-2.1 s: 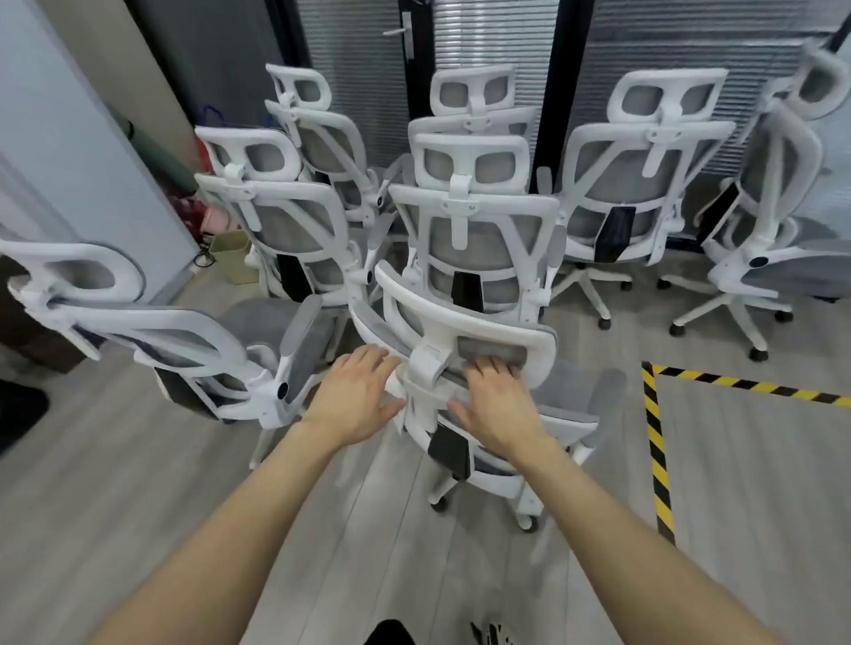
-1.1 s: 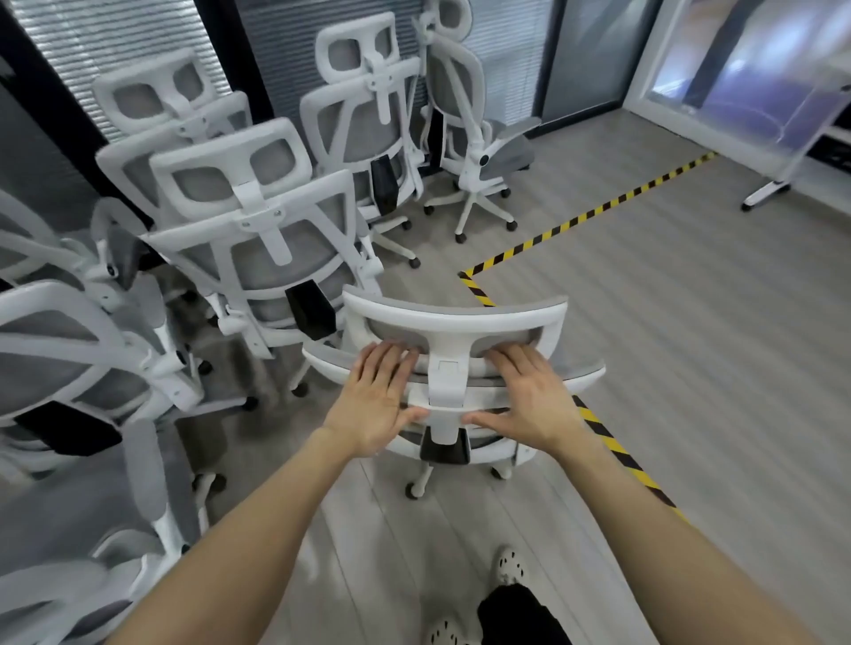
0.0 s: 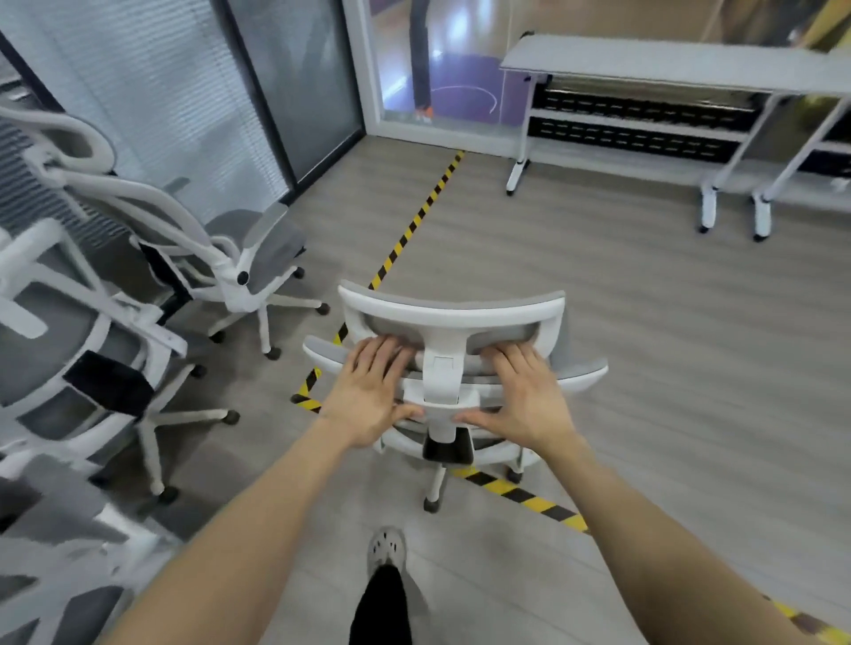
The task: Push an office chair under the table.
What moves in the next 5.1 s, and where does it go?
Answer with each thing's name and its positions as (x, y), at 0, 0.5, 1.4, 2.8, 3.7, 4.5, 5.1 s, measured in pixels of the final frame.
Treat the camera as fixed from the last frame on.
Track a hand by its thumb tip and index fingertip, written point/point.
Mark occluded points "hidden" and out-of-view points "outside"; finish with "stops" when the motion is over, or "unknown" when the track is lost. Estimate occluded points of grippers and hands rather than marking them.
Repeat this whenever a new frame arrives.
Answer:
white office chair with grey mesh: (449, 392) (485, 259) (604, 147) outside outside outside outside
left hand: (424, 405)/(401, 354) (464, 267)/(465, 231) (584, 149)/(600, 129) outside outside outside outside
right hand: (453, 413)/(485, 354) (483, 270)/(524, 242) (601, 143)/(644, 135) outside outside outside outside

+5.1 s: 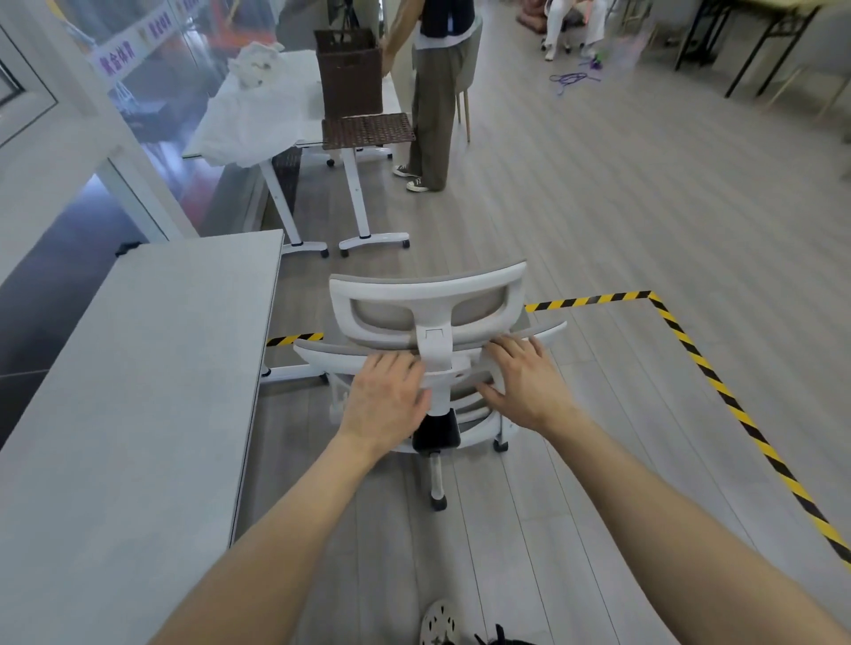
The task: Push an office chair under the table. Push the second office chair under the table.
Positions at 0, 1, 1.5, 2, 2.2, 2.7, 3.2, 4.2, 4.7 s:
left hand: (425, 388)/(420, 374) outside unknown
right hand: (479, 383)/(486, 348) outside unknown

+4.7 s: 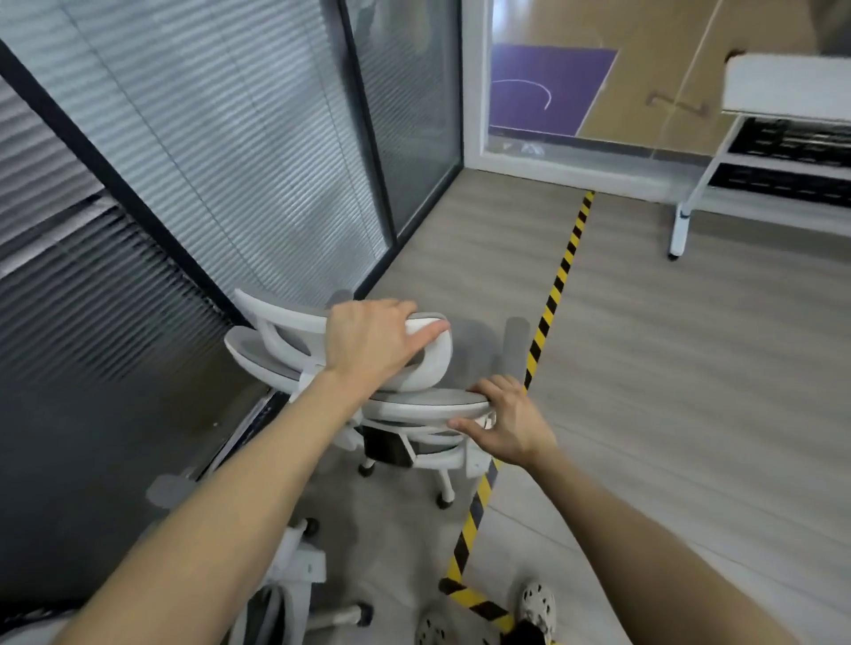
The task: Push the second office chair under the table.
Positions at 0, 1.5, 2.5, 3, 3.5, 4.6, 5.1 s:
white office chair with grey mesh: (392, 392) (658, 318) outside outside outside outside outside
left hand: (441, 319)/(395, 321) (756, 185)/(721, 182) outside outside outside outside outside
right hand: (447, 418)/(468, 398) (671, 281)/(717, 270) outside outside outside outside outside

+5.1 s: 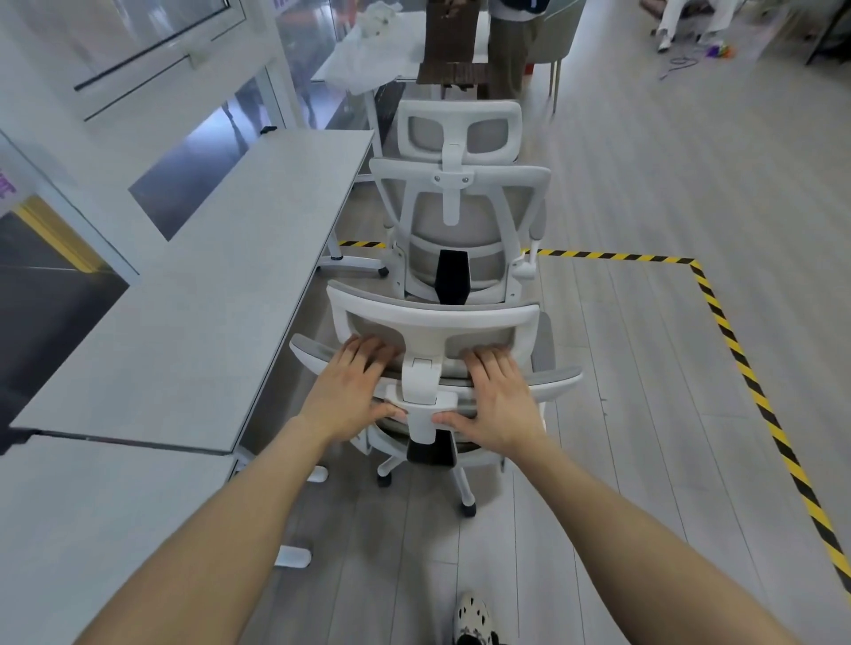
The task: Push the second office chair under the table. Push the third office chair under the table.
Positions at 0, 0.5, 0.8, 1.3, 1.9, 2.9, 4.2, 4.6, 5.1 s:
white office chair with grey mesh: (431, 399) (435, 392) (443, 398) (437, 362) stops
left hand: (406, 411)/(388, 349) (406, 407)/(393, 344) (388, 412)/(388, 370) (566, 634)/(571, 598) unknown
right hand: (434, 412)/(467, 358) (433, 410)/(469, 355) (441, 427)/(474, 371) outside unknown

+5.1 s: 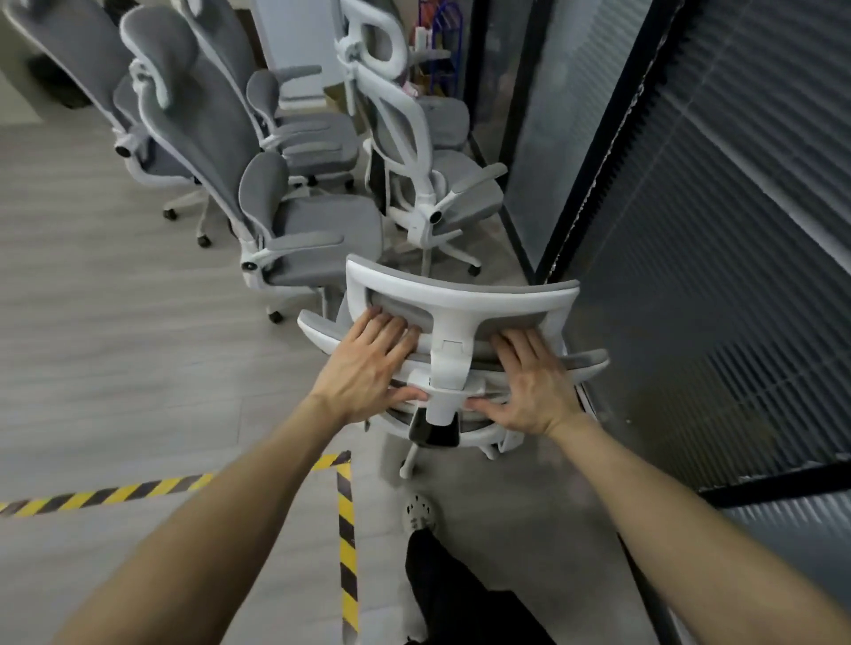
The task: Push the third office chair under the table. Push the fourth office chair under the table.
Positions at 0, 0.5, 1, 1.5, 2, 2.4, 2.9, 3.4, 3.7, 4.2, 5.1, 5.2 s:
white office chair with grey mesh: (445, 379) (400, 514) outside outside outside hidden hidden hidden hidden hidden outside outside
left hand: (428, 390)/(406, 327) (397, 625)/(342, 544) outside unknown
right hand: (466, 398)/(499, 343) (451, 602)/(459, 508) outside outside unknown

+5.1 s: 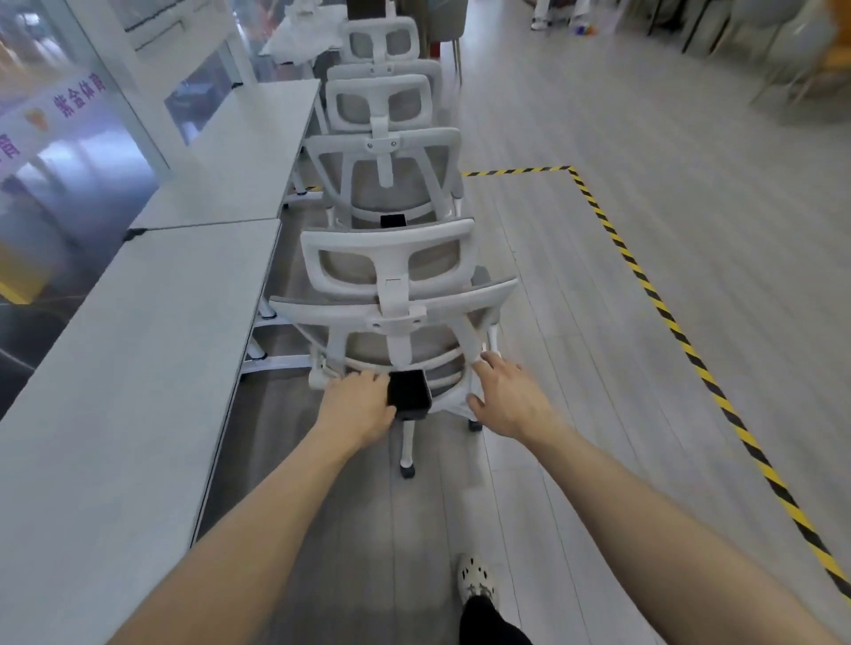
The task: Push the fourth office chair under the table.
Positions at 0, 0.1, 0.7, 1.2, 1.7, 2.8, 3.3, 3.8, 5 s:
left hand: (395, 400)/(383, 386) (424, 439)/(411, 425) outside outside outside outside outside outside unknown
right hand: (469, 393)/(477, 371) (501, 430)/(512, 410) outside outside outside outside outside outside unknown

